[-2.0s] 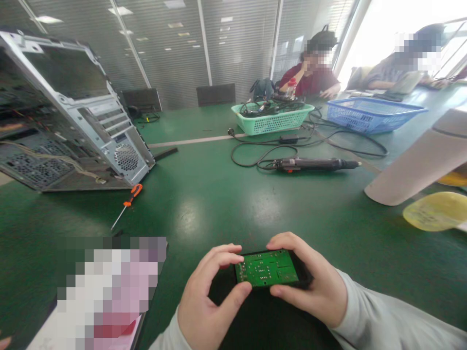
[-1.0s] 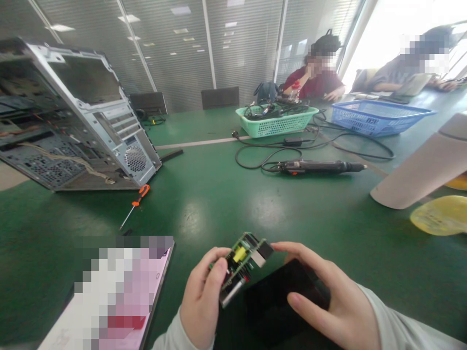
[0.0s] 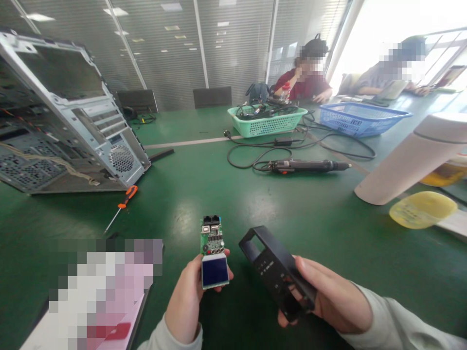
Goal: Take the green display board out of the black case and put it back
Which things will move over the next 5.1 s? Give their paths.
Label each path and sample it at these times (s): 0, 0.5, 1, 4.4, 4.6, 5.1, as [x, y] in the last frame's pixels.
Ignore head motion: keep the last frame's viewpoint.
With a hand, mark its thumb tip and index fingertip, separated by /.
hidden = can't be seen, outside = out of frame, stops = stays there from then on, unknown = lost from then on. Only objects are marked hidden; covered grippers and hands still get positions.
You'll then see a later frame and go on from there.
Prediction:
green circuit board with display: [214, 253] [218, 255] [220, 256] [420, 267] [398, 257] [288, 275]
black plastic case: [277, 273] [341, 271] [421, 268] [425, 275] [401, 263] [290, 285]
left hand: [212, 247]/[227, 256] [211, 250]/[227, 257] [209, 248]/[230, 260] [242, 296]/[259, 283] [243, 299]/[261, 287] [257, 307]/[258, 279]

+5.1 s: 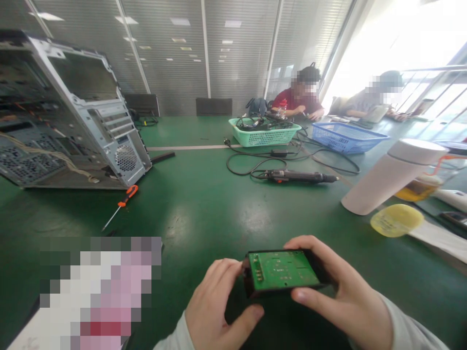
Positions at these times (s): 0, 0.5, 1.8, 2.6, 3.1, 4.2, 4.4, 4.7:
green circuit board with display: [282, 269] [259, 286] [257, 299] [264, 269] [263, 271] stops
black plastic case: [285, 277] [261, 282] [265, 297] [269, 270] [268, 273] stops
left hand: [254, 300]/[255, 273] [237, 298]/[242, 255] unknown
right hand: [289, 283]/[288, 252] [260, 306]/[264, 270] [276, 260]/[277, 283] [270, 282]/[268, 254] [269, 285]/[267, 257] stops

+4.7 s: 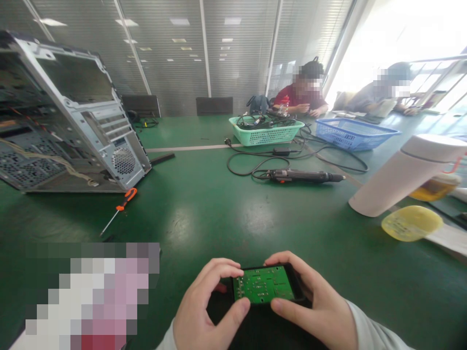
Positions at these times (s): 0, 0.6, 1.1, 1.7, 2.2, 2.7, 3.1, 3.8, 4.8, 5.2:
green circuit board with display: [263, 285] [263, 286] [264, 287] [264, 288] [263, 287] [262, 287] [262, 287] [263, 288] [264, 298] [257, 304]
black plastic case: [268, 286] [268, 287] [268, 288] [269, 289] [268, 289] [268, 290] [267, 290] [268, 291] [276, 313] [278, 319]
left hand: [239, 296]/[245, 280] [239, 296]/[246, 279] [240, 297]/[247, 281] [240, 298]/[246, 281] [239, 296]/[245, 281] [239, 295]/[244, 278] [239, 295]/[244, 280] [238, 296]/[245, 282] [247, 319]/[250, 285] [244, 315]/[249, 299]
right hand: [270, 301]/[267, 267] [272, 302]/[267, 267] [272, 304]/[268, 269] [273, 304]/[268, 269] [272, 303]/[268, 270] [270, 306]/[267, 270] [271, 306]/[267, 271] [271, 306]/[267, 272] [277, 312]/[271, 289] [276, 317]/[267, 293]

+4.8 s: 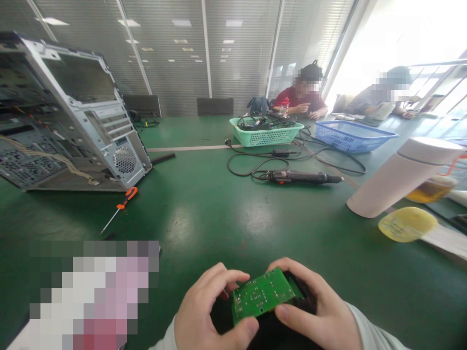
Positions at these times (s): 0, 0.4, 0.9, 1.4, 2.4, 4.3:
green circuit board with display: [263, 295] [256, 301] [253, 294] [251, 299] [210, 264] [223, 281]
black plastic case: [274, 309] [275, 314] [277, 318] [274, 322] [279, 310] [441, 290]
left hand: [245, 315]/[249, 282] [243, 311]/[247, 297] [235, 299]/[244, 299] [234, 291]/[240, 293] [208, 256]/[227, 262] [220, 264]/[235, 275]
right hand: [275, 308]/[269, 287] [274, 313]/[265, 290] [270, 307]/[261, 279] [271, 313]/[261, 285] [280, 277]/[269, 270] [363, 278]/[359, 242]

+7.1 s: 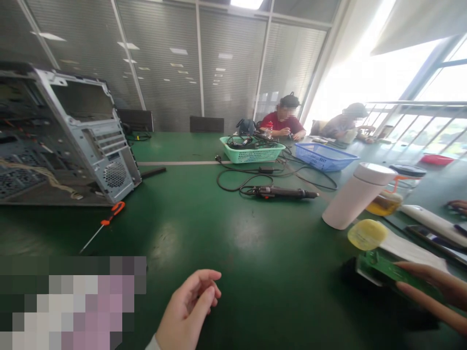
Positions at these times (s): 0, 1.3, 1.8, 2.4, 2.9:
green circuit board with display: hidden [369, 277] [239, 285] [242, 291] [251, 313]
black plastic case: [387, 295] [366, 290] [243, 289] [246, 296] [247, 306]
left hand: [219, 284]/[220, 280] [217, 292]/[223, 288] [213, 283]/[214, 268] [211, 289]/[218, 271] [222, 299]/[230, 290]

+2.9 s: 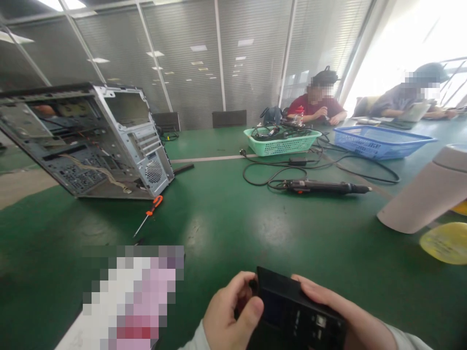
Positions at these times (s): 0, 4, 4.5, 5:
green circuit board with display: [292, 314] [240, 273] stops
black plastic case: [299, 313] [404, 299] outside outside
left hand: [259, 295]/[265, 285] [234, 261]/[250, 270] [236, 264]/[246, 271] [229, 266]/[248, 272]
right hand: [296, 279]/[289, 296] [397, 268]/[346, 290] unknown

